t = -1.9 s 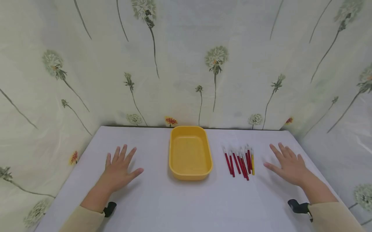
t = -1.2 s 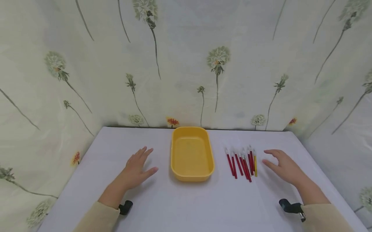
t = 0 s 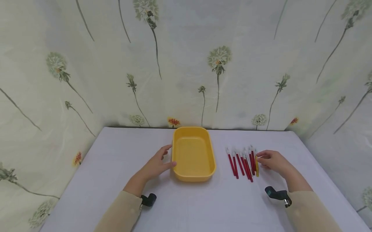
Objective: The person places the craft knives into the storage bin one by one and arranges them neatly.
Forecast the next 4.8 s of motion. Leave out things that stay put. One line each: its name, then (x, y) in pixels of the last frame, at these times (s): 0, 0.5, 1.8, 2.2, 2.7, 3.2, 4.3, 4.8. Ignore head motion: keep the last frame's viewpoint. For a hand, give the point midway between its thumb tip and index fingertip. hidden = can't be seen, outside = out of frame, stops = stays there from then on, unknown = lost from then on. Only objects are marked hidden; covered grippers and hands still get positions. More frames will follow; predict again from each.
yellow craft knife: (257, 164) (257, 164) (260, 160) (258, 156) (244, 146) (224, 142) (186, 145) (181, 153)
right hand: (261, 156) (260, 158) (264, 156) (261, 149) (247, 140) (228, 135) (192, 141) (187, 147)

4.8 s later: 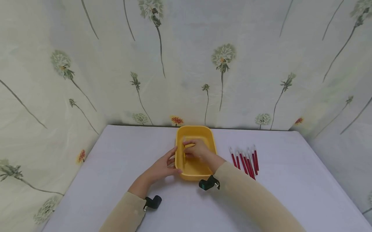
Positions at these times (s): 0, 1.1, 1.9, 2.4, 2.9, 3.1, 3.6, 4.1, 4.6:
right hand: (190, 146) (190, 149) (198, 143) (217, 140) (244, 141) (253, 142) (262, 147) (262, 150) (261, 153)

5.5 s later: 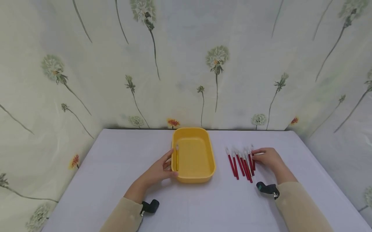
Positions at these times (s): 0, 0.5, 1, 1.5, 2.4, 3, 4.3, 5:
red craft knife: (253, 159) (256, 156) (258, 152) (246, 143) (206, 145) (185, 147) (181, 157) (179, 158)
right hand: (257, 154) (259, 152) (261, 148) (250, 142) (212, 141) (192, 143) (187, 152) (187, 152)

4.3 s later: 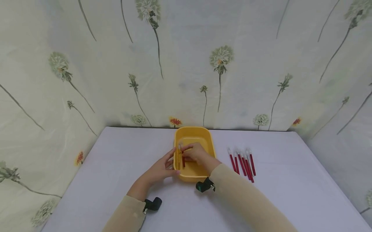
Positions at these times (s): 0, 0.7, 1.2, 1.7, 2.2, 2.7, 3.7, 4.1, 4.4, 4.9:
right hand: (189, 151) (189, 152) (193, 144) (208, 141) (228, 143) (248, 146) (257, 156) stops

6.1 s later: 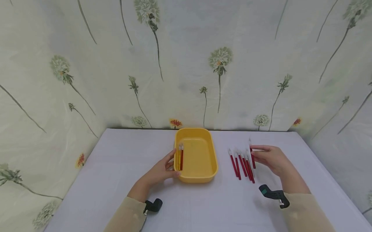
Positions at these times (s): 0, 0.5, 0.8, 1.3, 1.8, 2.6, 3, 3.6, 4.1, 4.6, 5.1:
red craft knife: (252, 154) (230, 147) (215, 144) (194, 146) (186, 151) (186, 157) stops
right hand: (255, 148) (234, 141) (220, 139) (200, 141) (192, 145) (192, 151) (192, 152) (194, 150) (202, 143) (222, 142) (243, 147)

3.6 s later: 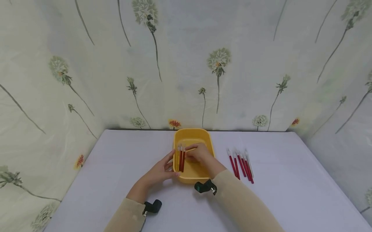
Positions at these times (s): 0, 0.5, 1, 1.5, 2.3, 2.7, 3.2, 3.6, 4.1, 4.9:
silver craft knife: (250, 164) (250, 164) (250, 164) (250, 164) (250, 164) (250, 164) (250, 165) (252, 165) (253, 161) (226, 152)
right hand: (193, 150) (201, 144) (220, 143) (242, 148) (253, 160) (253, 161) (254, 162) (255, 161) (256, 158) (231, 147)

